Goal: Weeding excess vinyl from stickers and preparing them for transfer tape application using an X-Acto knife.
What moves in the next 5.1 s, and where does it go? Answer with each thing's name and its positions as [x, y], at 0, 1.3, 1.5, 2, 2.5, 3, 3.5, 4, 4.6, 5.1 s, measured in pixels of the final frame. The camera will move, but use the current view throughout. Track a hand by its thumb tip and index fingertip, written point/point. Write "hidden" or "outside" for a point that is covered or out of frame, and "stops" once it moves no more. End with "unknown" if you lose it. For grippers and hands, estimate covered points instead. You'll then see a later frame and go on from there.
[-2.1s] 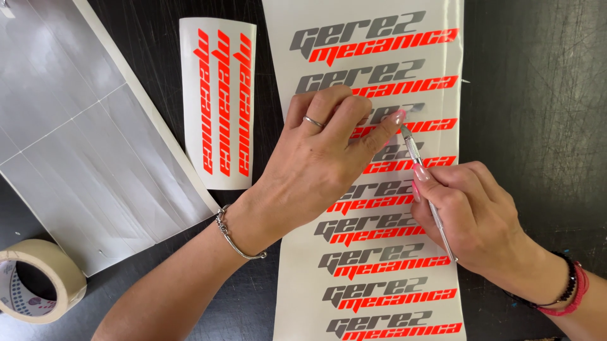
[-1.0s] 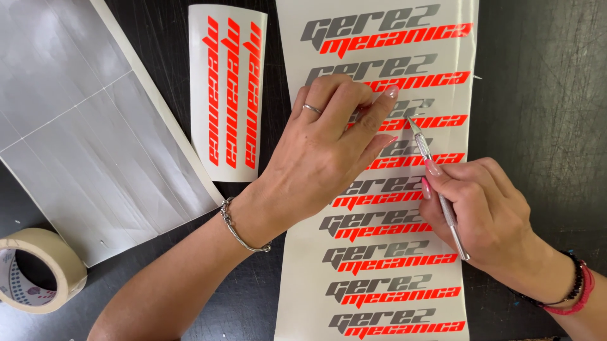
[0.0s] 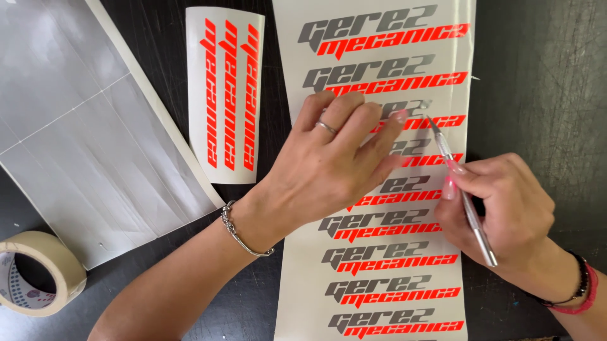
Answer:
silver X-Acto knife: [461, 189] [444, 187] [442, 186] [452, 185] [446, 181] [449, 182] [458, 179] [457, 181] [457, 181] [463, 181]
left hand: [406, 149]/[398, 118] [369, 142]/[373, 134] [367, 140]/[371, 135] [376, 145]/[380, 131] [384, 147]/[384, 139] [375, 145]/[379, 139] [377, 143]/[381, 134] [379, 140]/[378, 134] [373, 139]/[376, 135] [369, 140]/[375, 136]
right hand: [453, 178]/[457, 174] [434, 180]/[439, 176] [433, 180]/[437, 176] [442, 179]/[449, 173] [438, 175]/[440, 173] [440, 177]/[442, 175] [450, 169]/[448, 169] [446, 172]/[446, 169] [446, 173]/[445, 170] [450, 173]/[453, 166]

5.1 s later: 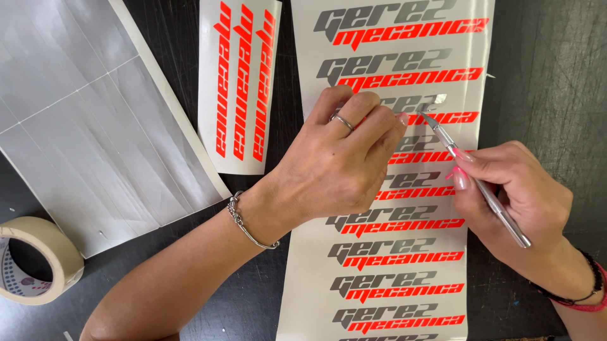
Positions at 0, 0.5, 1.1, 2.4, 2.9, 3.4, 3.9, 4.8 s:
silver X-Acto knife: [474, 179] [475, 178] [473, 179] [470, 175] [472, 177] [472, 185] [470, 193] [464, 186]
left hand: [386, 133]/[391, 130] [379, 133]/[389, 131] [388, 131]/[392, 128] [388, 131]/[396, 124] [406, 136]/[421, 103] [421, 152]/[416, 111] [421, 149]/[410, 119] [404, 145]/[404, 136]
right hand: [461, 171]/[464, 164] [460, 168]/[464, 163] [460, 173]/[463, 165] [458, 166]/[460, 160] [458, 167]/[461, 161] [463, 176]/[467, 174] [464, 179]/[466, 178] [453, 177]/[458, 173]

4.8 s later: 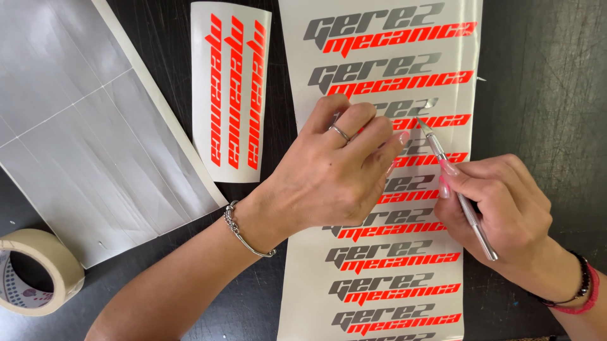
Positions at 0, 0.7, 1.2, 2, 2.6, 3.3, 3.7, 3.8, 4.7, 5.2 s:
silver X-Acto knife: [456, 189] [454, 185] [455, 186] [468, 187] [458, 186] [461, 185] [462, 179] [461, 178] [467, 173] [471, 176]
left hand: [394, 151]/[394, 142] [385, 144]/[382, 147] [385, 148]/[386, 146] [420, 170]/[418, 106] [386, 149]/[379, 153] [383, 141]/[375, 150] [409, 160]/[409, 115] stops
right hand: [446, 180]/[451, 176] [446, 177]/[448, 177] [445, 175]/[448, 176] [458, 176]/[462, 173] [451, 176]/[454, 176] [453, 173]/[457, 175] [456, 172]/[458, 170] [453, 169]/[457, 164] [456, 166]/[458, 153] [457, 168]/[461, 156]

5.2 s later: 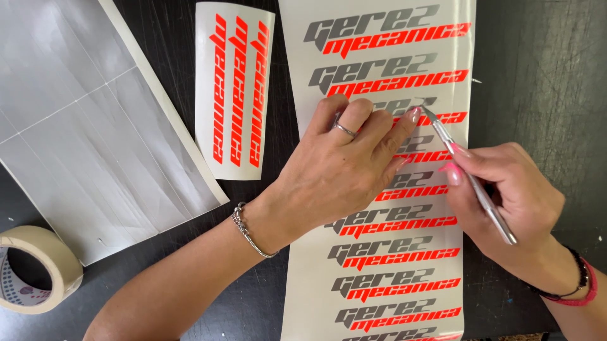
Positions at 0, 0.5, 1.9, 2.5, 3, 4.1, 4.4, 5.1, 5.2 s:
silver X-Acto knife: [468, 174] [475, 170] [493, 166] [477, 166] [467, 140] [502, 141] [478, 202] [433, 188] [433, 188]
left hand: [412, 161]/[407, 115] [400, 148]/[395, 131] [436, 159]/[430, 94] [412, 158]/[407, 136] [408, 153]/[407, 131] [402, 144]/[404, 134] [393, 138]/[377, 164] [386, 134]/[381, 148] [385, 134]/[381, 146]
right hand: [455, 167]/[458, 155] [463, 163]/[470, 152] [484, 153]/[489, 151] [464, 159]/[477, 151] [458, 141]/[457, 109] [488, 137]/[502, 102] [453, 196]/[459, 162] [426, 183]/[429, 176] [427, 181]/[428, 174]

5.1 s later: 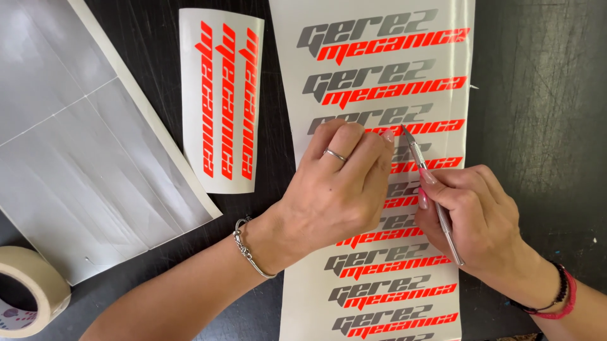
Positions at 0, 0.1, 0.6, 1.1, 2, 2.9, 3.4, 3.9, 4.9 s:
silver X-Acto knife: [432, 195] [432, 195] [436, 191] [442, 193] [438, 191] [439, 194] [439, 193] [444, 196] [479, 184]
left hand: [386, 145]/[380, 159] [384, 145]/[380, 156] [405, 154]/[405, 108] [401, 150]/[411, 114] [376, 142]/[395, 100] [386, 134]/[392, 105] [386, 136]/[392, 105] [386, 137]/[392, 107] [401, 159]/[401, 134]
right hand: [425, 189]/[429, 184] [426, 187]/[428, 181] [430, 187]/[432, 183] [436, 187]/[439, 183] [430, 189]/[435, 179] [432, 189]/[435, 183] [432, 189]/[434, 181] [436, 190]/[437, 181] [467, 179]/[482, 166]

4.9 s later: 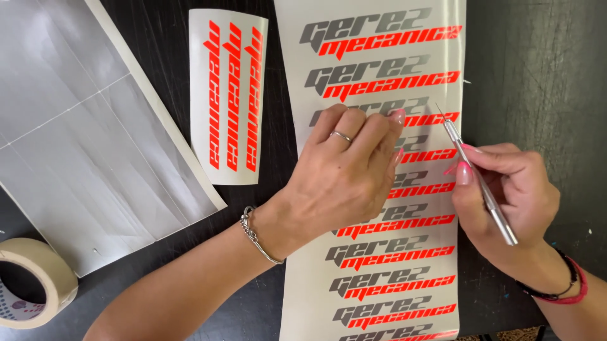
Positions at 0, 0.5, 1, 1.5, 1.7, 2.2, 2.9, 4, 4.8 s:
silver X-Acto knife: [475, 172] [529, 99] [521, 102] [471, 183] [461, 191] [453, 190] [444, 185] [434, 182] [433, 184]
left hand: [398, 146]/[398, 123] [399, 163]/[399, 140] [393, 138]/[394, 139] [411, 166]/[389, 130] [410, 167]/[379, 135] [389, 163]/[370, 137] [388, 162]/[372, 135] [355, 140]/[375, 106] [375, 142]/[393, 106]
right hand: [463, 168]/[477, 155] [523, 83]/[496, 99] [524, 83]/[493, 104] [449, 168]/[451, 163] [444, 168]/[450, 170] [445, 172]/[434, 168] [436, 172]/[439, 167] [428, 171]/[429, 169] [423, 174]/[426, 167]

